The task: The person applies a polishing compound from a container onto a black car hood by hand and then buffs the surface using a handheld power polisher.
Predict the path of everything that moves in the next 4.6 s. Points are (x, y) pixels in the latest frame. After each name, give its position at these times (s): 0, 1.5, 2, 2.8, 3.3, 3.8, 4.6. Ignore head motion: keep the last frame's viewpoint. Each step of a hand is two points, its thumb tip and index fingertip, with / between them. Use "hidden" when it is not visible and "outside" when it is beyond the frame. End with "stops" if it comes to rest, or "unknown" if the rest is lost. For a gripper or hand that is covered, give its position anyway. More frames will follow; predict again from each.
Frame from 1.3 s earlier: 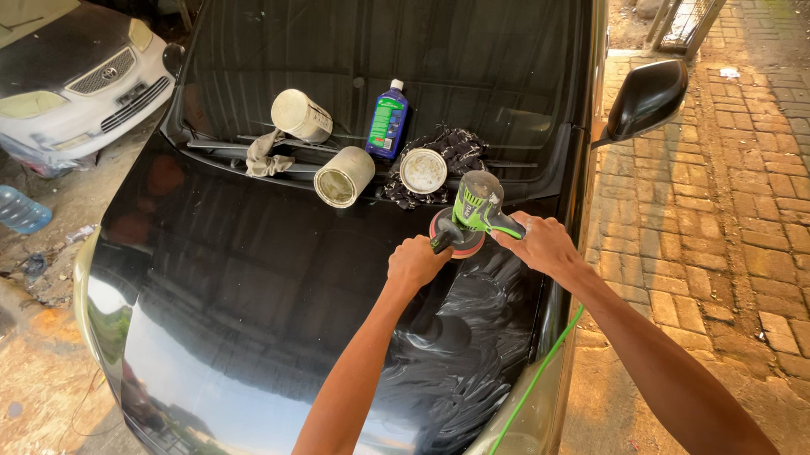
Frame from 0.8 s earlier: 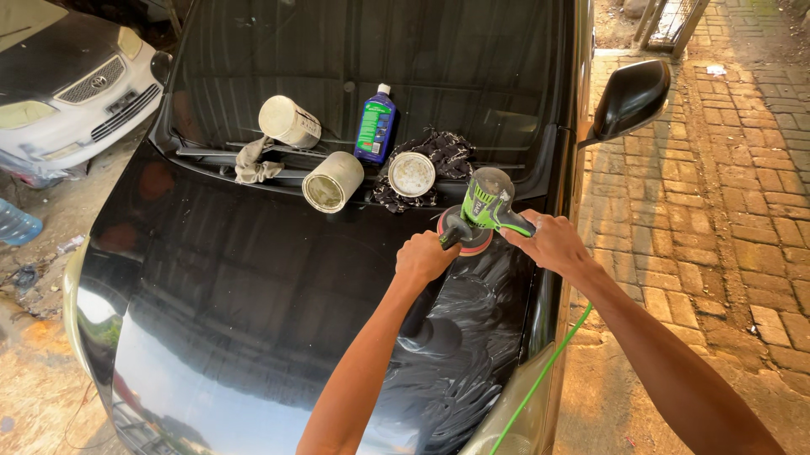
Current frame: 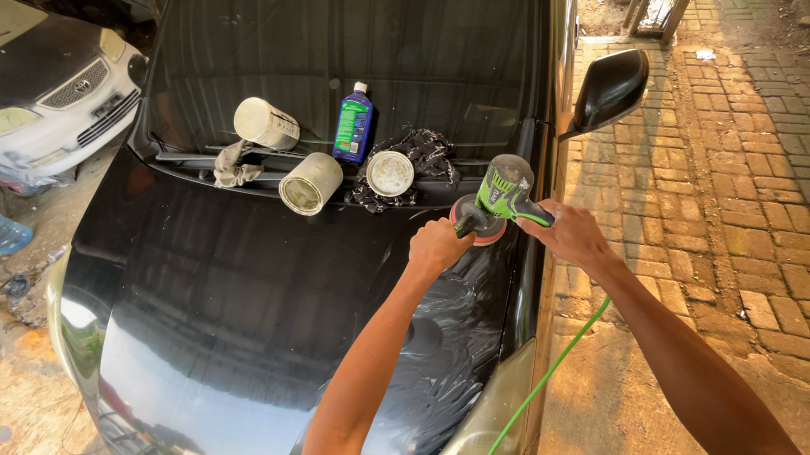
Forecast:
green and black power polisher: (497, 202) (469, 221) (446, 234) (406, 256) (449, 239) (490, 216) (512, 204)
left hand: (475, 237)/(447, 238) (449, 256)/(428, 264) (427, 269)/(405, 276) (387, 294)/(370, 302) (428, 274)/(407, 283) (464, 249)/(441, 254) (485, 236)/(461, 238)
right hand: (521, 224)/(535, 214) (493, 242)/(508, 231) (469, 252)/(482, 237) (427, 276)/(444, 261) (473, 262)/(487, 250) (513, 242)/(531, 235) (536, 231)/(554, 228)

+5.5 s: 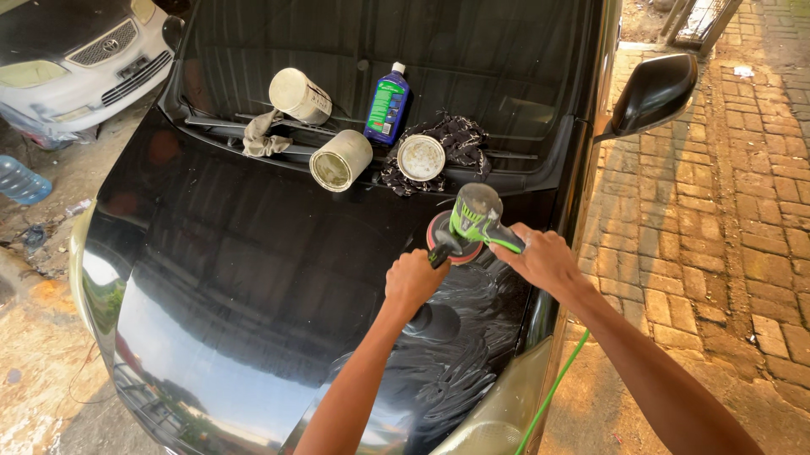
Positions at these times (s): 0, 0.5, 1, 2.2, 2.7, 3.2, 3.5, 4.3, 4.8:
green and black power polisher: (471, 224) (458, 261) (442, 285) (394, 358) (375, 401) (399, 384) (419, 349) (427, 317) (400, 369)
left hand: (449, 259)/(426, 268) (442, 300)/(417, 310) (426, 324)/(404, 333) (384, 402)/(364, 417) (367, 447)/outside (389, 434)/(370, 451) (406, 391)/(386, 404) (414, 362)/(393, 373) (392, 421)/(372, 435)
right hand: (496, 248)/(510, 239) (485, 284)/(504, 275) (469, 308)/(487, 292) (424, 385)/(439, 363) (403, 428)/(419, 402) (431, 411)/(445, 386) (449, 374)/(465, 354) (458, 341)/(472, 323) (431, 396)/(449, 376)

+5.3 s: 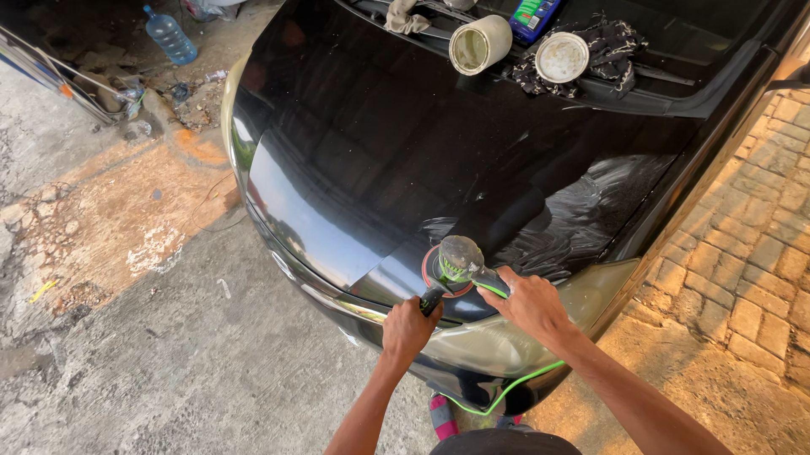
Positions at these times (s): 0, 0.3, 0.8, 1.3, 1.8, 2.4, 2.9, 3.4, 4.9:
green and black power polisher: (457, 265) (450, 272) (482, 256) (521, 236) (571, 202) (631, 155) (641, 139) (597, 174) (474, 272)
left hand: (442, 303)/(421, 314) (435, 309)/(416, 319) (464, 295)/(443, 303) (495, 275)/(472, 280) (540, 239)/(512, 244) (593, 193)/(563, 198) (604, 177)/(572, 181) (565, 212)/(536, 216) (454, 308)/(431, 315)
right hand: (482, 292)/(501, 282) (474, 295)/(493, 281) (508, 283)/(526, 271) (547, 265)/(565, 256) (597, 228)/(620, 226) (658, 187)/(675, 181) (668, 167)/(685, 161) (624, 201)/(644, 195) (499, 302)/(518, 290)

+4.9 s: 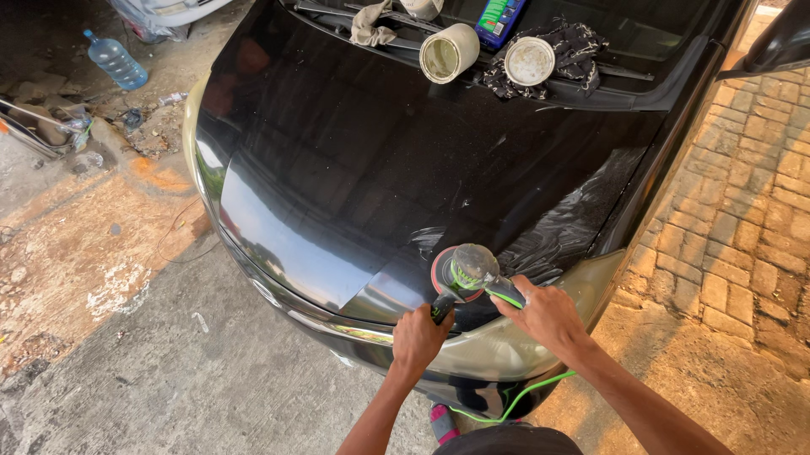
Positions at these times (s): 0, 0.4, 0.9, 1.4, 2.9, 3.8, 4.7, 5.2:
green and black power polisher: (470, 274) (453, 297) (481, 293) (529, 256) (642, 135) (618, 171) (542, 252) (495, 294)
left hand: (454, 312)/(431, 322) (439, 334)/(417, 347) (464, 332)/(442, 343) (507, 294)/(481, 303) (608, 165)/(578, 175) (584, 208)/(553, 212) (517, 290)/(489, 292) (475, 333)/(450, 338)
right hand: (498, 301)/(515, 288) (483, 324)/(499, 313) (510, 320)/(528, 308) (557, 286)/(575, 280) (666, 167)/(688, 169) (642, 204)/(666, 204) (569, 285)/(590, 281) (525, 327)/(542, 324)

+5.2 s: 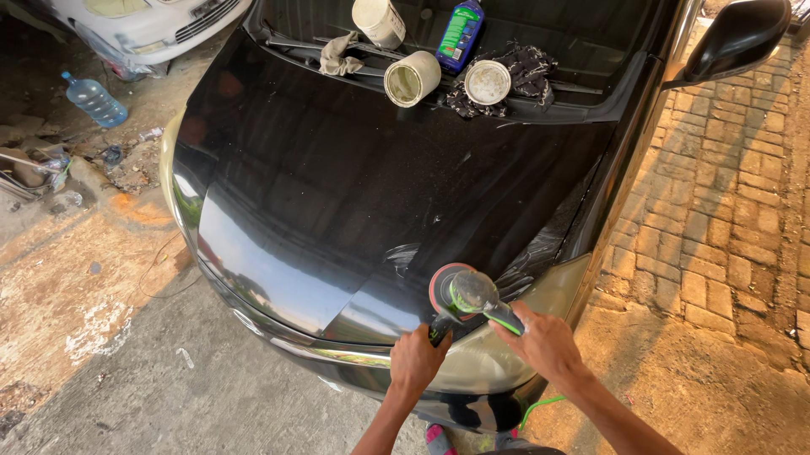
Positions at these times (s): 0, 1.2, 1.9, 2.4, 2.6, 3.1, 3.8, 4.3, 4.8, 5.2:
green and black power polisher: (467, 296) (455, 336) (453, 340) (499, 302) (517, 290) (550, 262) (503, 305) (492, 309) (524, 260) (473, 308)
left hand: (451, 335)/(428, 343) (436, 370)/(416, 378) (432, 376)/(412, 387) (473, 337)/(448, 343) (486, 324)/(461, 328) (519, 291)/(492, 295) (477, 338)/(452, 343) (470, 342)/(447, 353) (500, 300)/(476, 304) (456, 344)/(433, 353)
right hand: (496, 325)/(513, 320) (482, 373)/(495, 353) (480, 374)/(494, 359) (524, 338)/(538, 327) (541, 328)/(555, 318) (572, 303)/(590, 292) (529, 348)/(541, 333) (523, 345)/(534, 332) (551, 295)/(569, 288) (504, 341)/(516, 332)

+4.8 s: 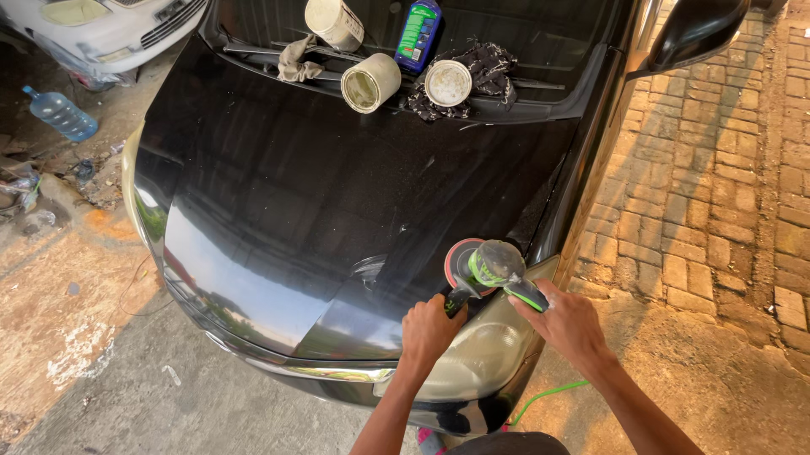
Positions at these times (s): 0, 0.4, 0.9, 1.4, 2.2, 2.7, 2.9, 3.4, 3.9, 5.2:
green and black power polisher: (489, 268) (439, 319) (416, 347) (498, 271) (558, 172) (557, 162) (541, 186) (486, 274) (464, 292) (532, 151)
left hand: (466, 310)/(442, 315) (423, 358)/(402, 368) (402, 390)/(382, 402) (475, 314)/(452, 322) (533, 211)/(511, 224) (533, 201)/(509, 211) (521, 227)/(498, 236) (475, 318)/(453, 331) (456, 337)/(435, 348) (513, 189)/(493, 199)
right hand: (516, 303)/(535, 294) (470, 353)/(483, 342) (446, 378)/(462, 363) (529, 308)/(546, 294) (589, 201)/(603, 198) (586, 183)/(604, 178) (574, 209)/(588, 202) (525, 302)/(533, 289) (502, 313)/(508, 298) (560, 173)/(570, 170)

